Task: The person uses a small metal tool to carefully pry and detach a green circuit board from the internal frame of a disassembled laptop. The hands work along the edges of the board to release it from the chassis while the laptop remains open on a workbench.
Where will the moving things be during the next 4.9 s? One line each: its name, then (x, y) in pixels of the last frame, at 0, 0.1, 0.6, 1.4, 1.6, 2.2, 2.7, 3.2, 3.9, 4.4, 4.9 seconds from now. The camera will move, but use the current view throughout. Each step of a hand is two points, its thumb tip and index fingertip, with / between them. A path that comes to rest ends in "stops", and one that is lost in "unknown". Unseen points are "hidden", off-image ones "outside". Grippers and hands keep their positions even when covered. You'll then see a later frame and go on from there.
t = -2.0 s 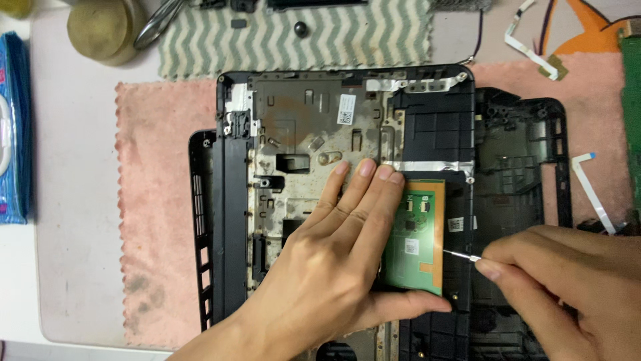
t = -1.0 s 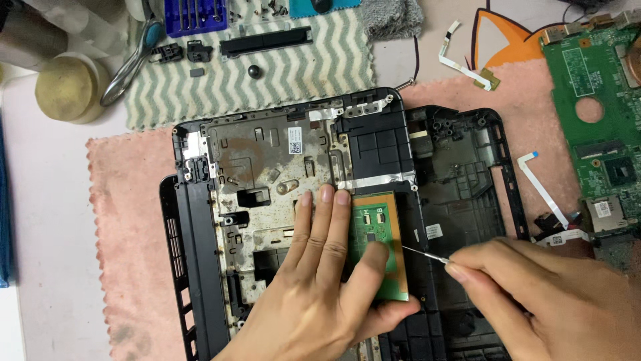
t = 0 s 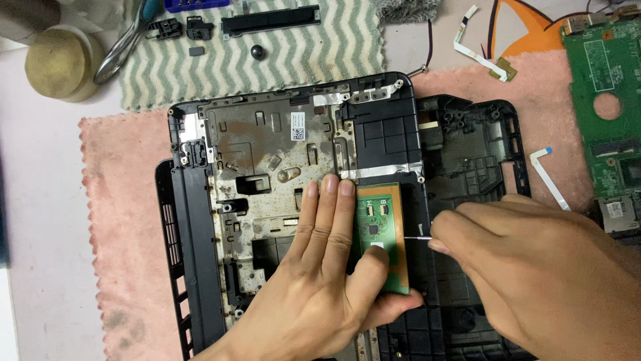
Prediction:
small metal pry tool: (427, 238) (425, 238) (424, 238) (428, 239) (430, 238) (444, 232) (445, 232) (438, 225) (428, 224) stops
left hand: (424, 312)/(363, 266) (424, 312)/(368, 260) (423, 311)/(356, 276) stops
right hand: (448, 250)/(472, 268) (455, 252)/(468, 268) (471, 257)/(467, 273) (441, 246)/(480, 269) (451, 246)/(460, 259) (467, 246)/(463, 246) (465, 245)/(459, 242) (456, 234)/(462, 240) (438, 231)/(453, 243) (435, 232)/(464, 241) (432, 231)/(479, 246)

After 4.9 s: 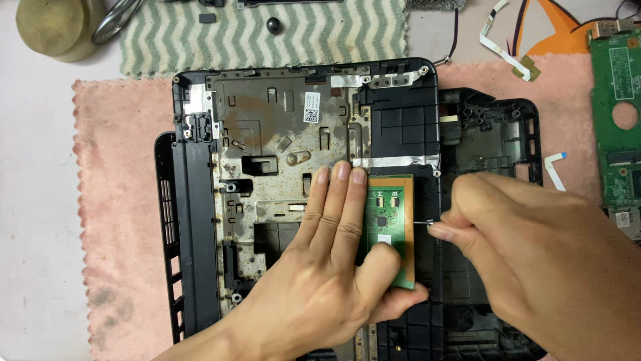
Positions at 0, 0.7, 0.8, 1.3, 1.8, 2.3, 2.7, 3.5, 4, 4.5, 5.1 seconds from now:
small metal pry tool: (433, 223) (431, 222) (430, 222) (449, 219) (453, 209) (456, 221) (457, 221) (460, 225) (461, 227) (461, 233) (462, 233)
left hand: (429, 302)/(363, 269) (429, 305)/(363, 267) (428, 306)/(363, 267) (426, 306)/(364, 268) (426, 303)/(364, 266) (426, 307)/(366, 259) (425, 309)/(366, 257) (430, 346)/(382, 234) (433, 315)/(379, 166) (430, 322)/(376, 158) (432, 320)/(376, 160)
right hand: (441, 228)/(488, 246) (443, 225)/(485, 248) (443, 223)/(488, 250) (449, 227)/(469, 236) (437, 221)/(452, 217) (434, 227)/(447, 232) (431, 226)/(449, 235) (436, 231)/(450, 238) (438, 241)/(449, 236) (433, 239)/(439, 239) (433, 238)/(442, 245)

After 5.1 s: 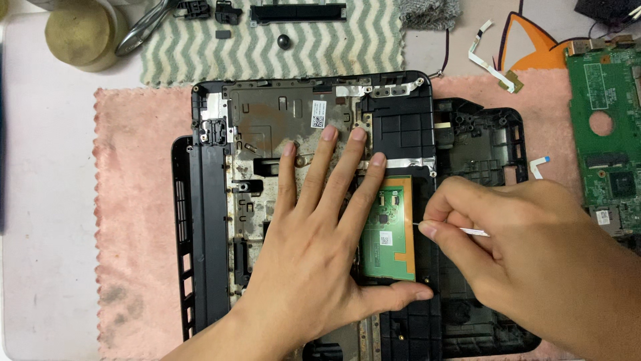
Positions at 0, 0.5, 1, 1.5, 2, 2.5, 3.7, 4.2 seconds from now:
small metal pry tool: (457, 229) (454, 230) (457, 232) (452, 233) (429, 236) (445, 239) (462, 260) (456, 258)
left hand: (433, 303)/(381, 160) (432, 304)/(382, 161) (428, 299)/(383, 162) (427, 295)/(382, 163) (426, 285)/(377, 165) (428, 286)/(376, 165) (437, 305)/(388, 182) (435, 302)/(387, 187)
right hand: (430, 234)/(439, 240) (432, 235)/(440, 241) (436, 236)/(441, 238) (443, 242)/(435, 238) (438, 245)/(434, 240) (435, 246)/(440, 228) (514, 158)/(427, 216) (511, 161)/(428, 221)

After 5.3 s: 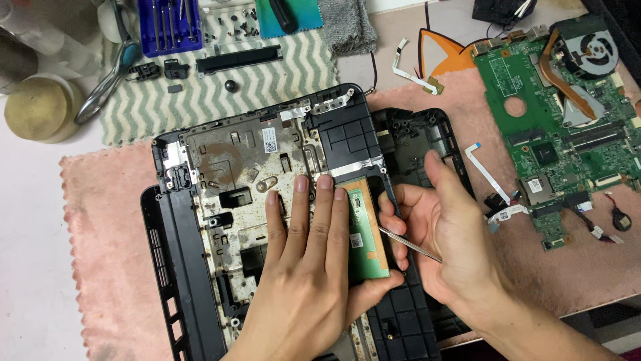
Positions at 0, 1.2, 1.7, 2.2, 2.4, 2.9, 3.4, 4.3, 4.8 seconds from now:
small metal pry tool: (412, 246) (408, 238) (399, 234) (397, 235) (397, 235) (395, 237) (397, 236) (412, 241) (412, 233)
left hand: (404, 289)/(342, 198) (403, 277)/(346, 193) (398, 274)/(341, 192) (397, 272)/(341, 191) (399, 272)/(341, 191) (399, 272)/(342, 192) (400, 274)/(343, 192) (310, 276)/(303, 254) (364, 308)/(293, 192)
right hand: (433, 158)/(391, 220) (437, 257)/(418, 229) (426, 255)/(411, 242) (423, 256)/(408, 244) (427, 260)/(412, 247) (425, 262)/(410, 252) (424, 258)/(416, 253) (420, 265)/(407, 230) (429, 255)/(414, 230)

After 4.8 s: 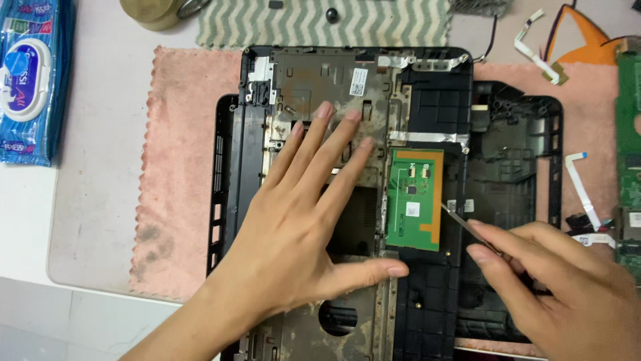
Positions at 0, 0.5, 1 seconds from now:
small metal pry tool: (469, 229) (465, 197) (461, 204)
left hand: (406, 277)/(373, 137) (402, 270)/(388, 109) (399, 265)/(388, 122)
right hand: (481, 256)/(472, 226) (492, 206)/(490, 213) (484, 216)/(481, 220)

